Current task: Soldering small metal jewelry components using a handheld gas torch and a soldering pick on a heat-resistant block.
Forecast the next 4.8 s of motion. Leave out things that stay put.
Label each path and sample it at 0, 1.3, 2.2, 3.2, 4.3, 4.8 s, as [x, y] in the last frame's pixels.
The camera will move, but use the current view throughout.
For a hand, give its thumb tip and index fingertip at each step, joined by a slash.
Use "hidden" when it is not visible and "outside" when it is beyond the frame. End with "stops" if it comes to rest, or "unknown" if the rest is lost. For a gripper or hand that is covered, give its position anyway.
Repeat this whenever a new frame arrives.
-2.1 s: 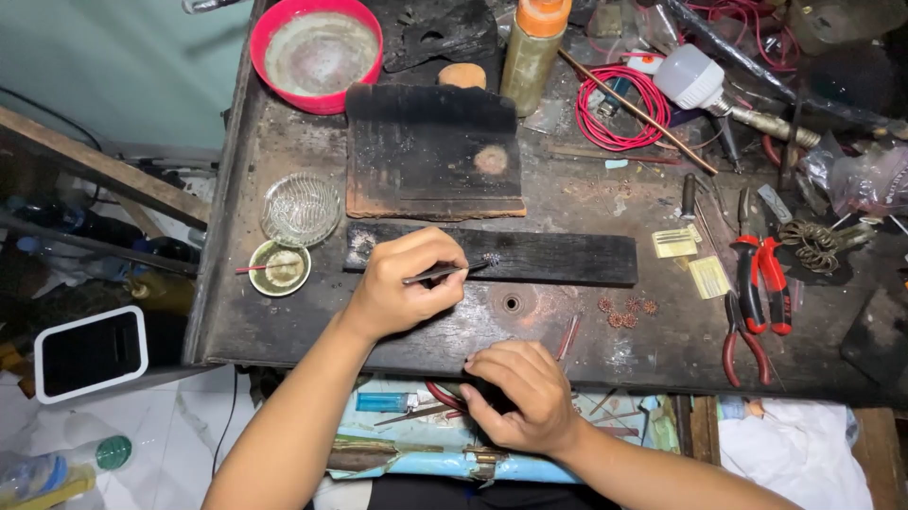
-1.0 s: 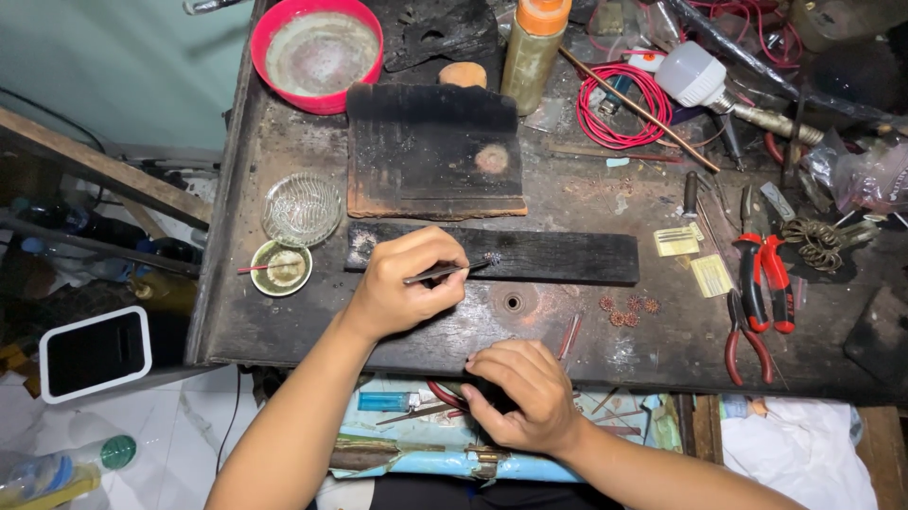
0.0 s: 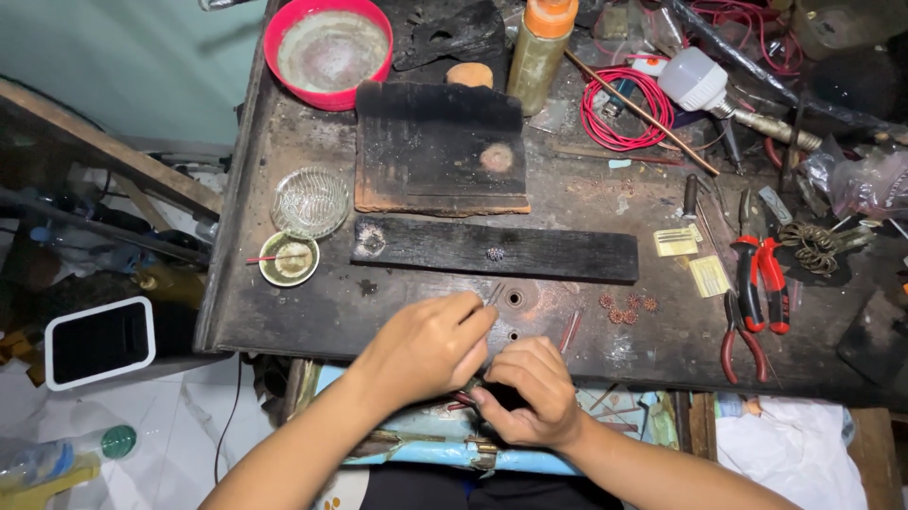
metal tweezers: [488, 303] [497, 351] stops
handheld gas torch: hidden hidden [326, 348] [536, 391] [490, 390] [456, 367]
blue lighter: [390, 393] [390, 393] [390, 393] [466, 324] hidden [370, 399]
left hand: [477, 332]/[483, 322] [215, 235]/[250, 222] [380, 428]/[389, 421] [489, 328]/[473, 311] [456, 374]/[427, 415] [439, 422]/[441, 403]
right hand: [475, 388]/[490, 381] [489, 485]/[500, 473] [394, 471]/[410, 487] [495, 480]/[543, 407] [453, 491]/[499, 410] [433, 478]/[457, 386]

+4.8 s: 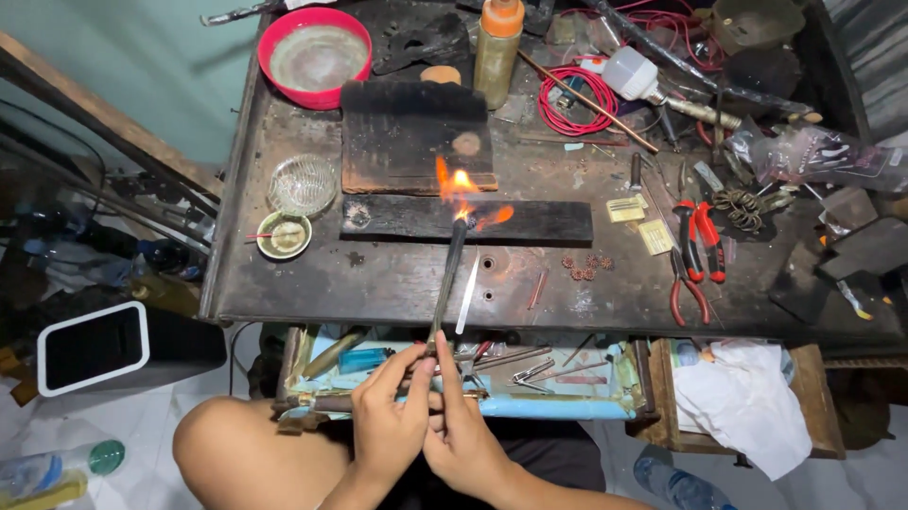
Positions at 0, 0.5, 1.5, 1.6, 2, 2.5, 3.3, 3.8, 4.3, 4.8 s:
metal tweezers: [467, 295] [467, 285] [527, 232] [516, 233] [510, 237] [508, 238] [505, 238] stops
handheld gas torch: [438, 319] [431, 323] [424, 318] stops
right hand: [422, 420]/[440, 336] [456, 325]/[466, 315] [542, 248]/[541, 234] [544, 252]/[539, 241] [537, 256]/[535, 244] [534, 256]/[532, 244] stops

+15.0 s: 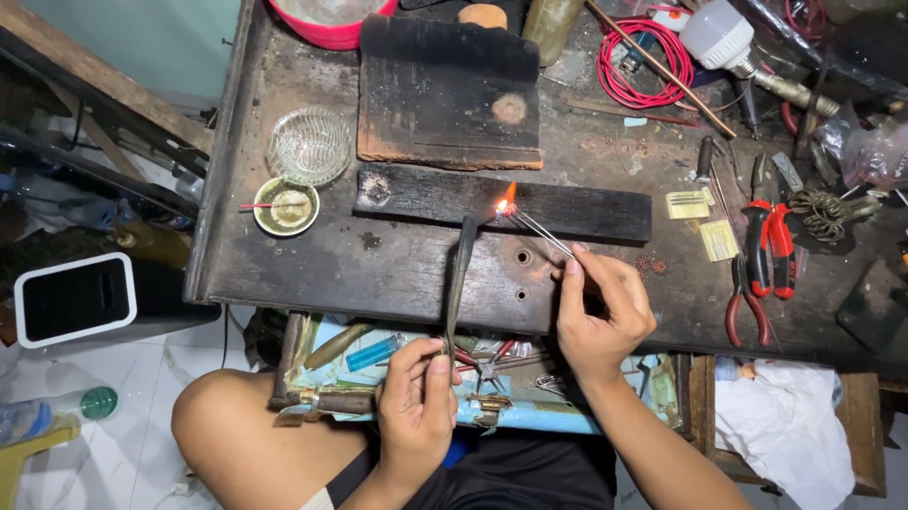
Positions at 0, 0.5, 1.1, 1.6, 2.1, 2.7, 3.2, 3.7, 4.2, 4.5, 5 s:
metal tweezers: [555, 242] [557, 243] [563, 249] [577, 251] [561, 249] [533, 270] [467, 188] [451, 188] [461, 189] [463, 195] [494, 225]
handheld gas torch: [451, 313] [452, 313] [454, 311] outside hidden hidden hidden hidden hidden hidden hidden
small beaded metal jewelry piece: [506, 208] [506, 208] [506, 208] [506, 208] [506, 208] [506, 208] [506, 208] [506, 208] [506, 208] [504, 211] [501, 181]
left hand: [442, 366]/[443, 347] [443, 363]/[444, 345] [445, 354]/[446, 339] outside [195, 169]/[199, 178] [135, 210]/[148, 206] [449, 203]/[469, 178] [441, 188]/[444, 184] [449, 188]/[454, 186] [447, 192]/[453, 193] [493, 255]/[496, 249]
right hand: [579, 260]/[578, 248] [578, 260]/[578, 249] [583, 267]/[585, 256] [594, 272]/[595, 259] [573, 270]/[579, 275] [546, 299]/[555, 312] [536, 316]/[538, 309] [559, 293]/[562, 292] [563, 288]/[563, 291] [565, 288]/[565, 290] [577, 302]/[572, 296]

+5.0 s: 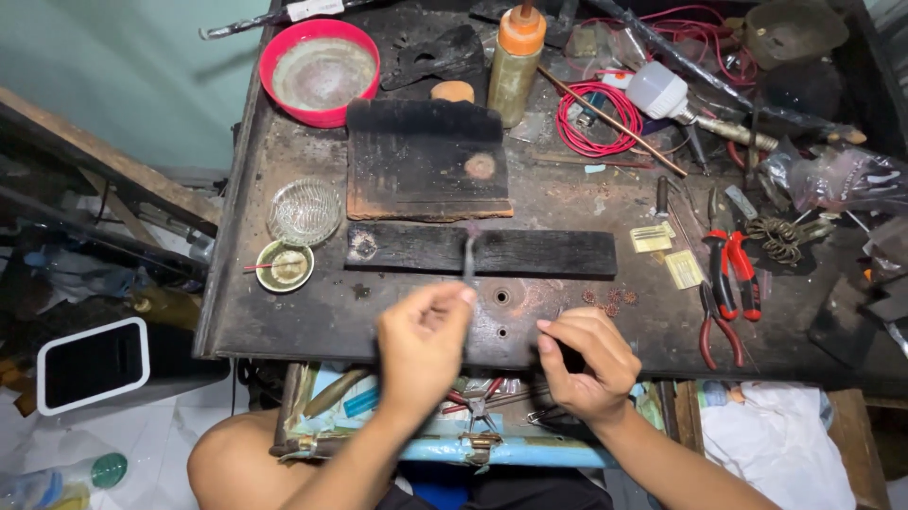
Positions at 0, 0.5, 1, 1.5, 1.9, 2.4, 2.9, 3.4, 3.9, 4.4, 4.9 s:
metal tweezers: [468, 269] [556, 307] [570, 319] [571, 320] [572, 320] [571, 320] [570, 321] [475, 237] [446, 239] [445, 241] [434, 238]
small beaded metal jewelry piece: [472, 229] [518, 254] [523, 268] [523, 275] [525, 277] [524, 277] [522, 277] [504, 192] [482, 253] stops
left hand: [468, 296]/[472, 290] [571, 318]/[558, 341] [589, 332]/[572, 354] [595, 337]/[578, 358] [593, 337]/[577, 354] [593, 337]/[578, 356] [590, 334]/[573, 352] [461, 254]/[472, 256] [429, 230]/[434, 239] [429, 232]/[434, 237] [422, 239]/[427, 241]
right hand: [544, 334]/[541, 329] [599, 377]/[587, 335] [626, 385]/[608, 345] [641, 392]/[615, 351] [641, 391]/[617, 350] [641, 392]/[617, 350] [638, 388]/[615, 347] [563, 356]/[557, 321] [548, 328]/[546, 315] stops

